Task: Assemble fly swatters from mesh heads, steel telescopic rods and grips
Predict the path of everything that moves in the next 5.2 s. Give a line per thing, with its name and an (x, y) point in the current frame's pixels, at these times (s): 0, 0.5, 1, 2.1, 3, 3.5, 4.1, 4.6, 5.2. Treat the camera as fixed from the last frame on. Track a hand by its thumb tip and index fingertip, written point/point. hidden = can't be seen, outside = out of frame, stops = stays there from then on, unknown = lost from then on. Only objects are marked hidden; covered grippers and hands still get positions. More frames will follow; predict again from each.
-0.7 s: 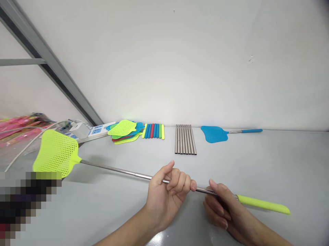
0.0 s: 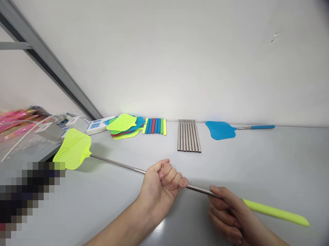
neon green telescopic fly swatter: (177, 183) (182, 180) (180, 177) stops
left hand: (170, 164)/(159, 180) (168, 162)/(154, 173) (165, 158)/(151, 169) (166, 154)/(155, 171) stops
right hand: (211, 184)/(226, 210) (213, 182)/(229, 205) (215, 180)/(231, 202) (216, 177)/(229, 201) (215, 177)/(227, 202) stops

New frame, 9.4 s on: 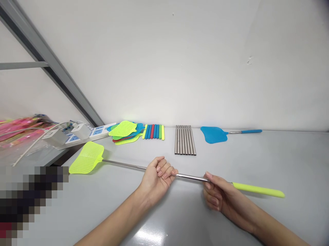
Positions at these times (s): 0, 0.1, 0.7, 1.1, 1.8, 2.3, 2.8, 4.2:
neon green telescopic fly swatter: (178, 175) (178, 175) (177, 175) (175, 172) (171, 168) (174, 165) (170, 164) (165, 160)
left hand: (165, 158)/(156, 171) (165, 158)/(156, 171) (165, 157)/(156, 170) (166, 154)/(159, 168) (187, 171)/(193, 174) (195, 182)/(192, 181) (192, 185)/(191, 173) (192, 173)/(193, 177)
right hand: (208, 173)/(213, 190) (208, 173)/(215, 191) (208, 174)/(216, 188) (208, 174)/(217, 197) (210, 175)/(211, 196) (211, 172)/(213, 192) (212, 172)/(214, 192) (212, 169)/(214, 190)

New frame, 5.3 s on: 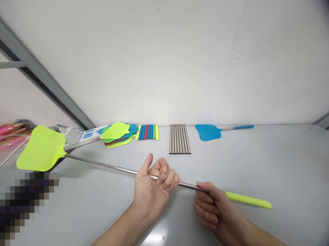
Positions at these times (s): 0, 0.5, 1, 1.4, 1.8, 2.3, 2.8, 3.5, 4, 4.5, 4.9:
neon green telescopic fly swatter: (152, 176) (158, 175) (163, 176) (164, 175) (162, 173) (160, 171) (157, 170) (156, 166) (159, 166) (158, 169) (157, 171)
left hand: (155, 156)/(161, 173) (152, 156)/(151, 167) (148, 155)/(146, 165) (146, 156)/(142, 166) (144, 155)/(140, 165) (142, 154)/(136, 163) (137, 152)/(130, 162) (137, 149)/(140, 156) (145, 151)/(149, 156) (150, 153)/(153, 157) (154, 155)/(158, 160)
right hand: (199, 183)/(211, 203) (198, 180)/(210, 196) (200, 178)/(212, 194) (201, 178)/(214, 195) (201, 176)/(214, 191) (203, 174)/(217, 190) (203, 173)/(218, 188) (208, 168)/(220, 187) (209, 167)/(218, 186) (205, 169)/(212, 189) (201, 171)/(207, 190)

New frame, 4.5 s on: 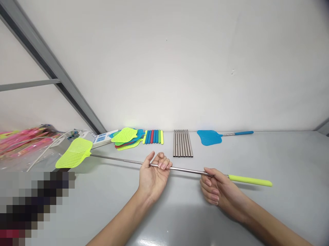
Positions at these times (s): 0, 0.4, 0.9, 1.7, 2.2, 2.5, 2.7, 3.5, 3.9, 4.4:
neon green telescopic fly swatter: (164, 167) (163, 168) (162, 170) (167, 173) (168, 174) (170, 173) (170, 171) (166, 168) (166, 167) (163, 165)
left hand: (157, 153)/(160, 156) (161, 155)/(164, 159) (163, 156)/(160, 169) (162, 156)/(159, 171) (162, 158)/(158, 172) (161, 157)/(155, 169) (160, 155)/(154, 167) (156, 152)/(149, 164) (153, 151)/(146, 162) (146, 150)/(139, 159)
right hand: (205, 168)/(211, 185) (202, 170)/(207, 186) (201, 172)/(205, 190) (200, 173)/(205, 189) (199, 175)/(210, 190) (199, 176)/(210, 190) (200, 176)/(211, 189) (203, 173)/(214, 188) (204, 173)/(216, 187) (206, 170)/(219, 184)

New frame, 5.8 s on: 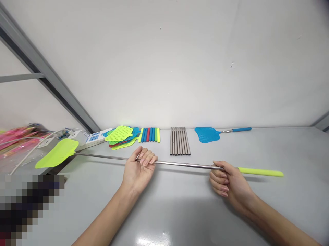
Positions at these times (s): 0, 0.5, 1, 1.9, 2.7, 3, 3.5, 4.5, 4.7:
neon green telescopic fly swatter: (159, 163) (156, 170) (152, 171) (153, 172) (155, 171) (157, 171) (157, 171) (152, 171) (153, 171)
left hand: (144, 148)/(138, 158) (166, 157)/(167, 164) (169, 158)/(174, 166) (169, 158)/(170, 171) (170, 159)/(170, 170) (169, 157)/(169, 165) (169, 158)/(169, 163) (170, 161)/(175, 165) (170, 162)/(175, 165)
right hand: (214, 162)/(229, 178) (206, 170)/(217, 190) (205, 173)/(215, 192) (204, 172)/(212, 191) (203, 172)/(211, 191) (203, 171)/(212, 190) stops

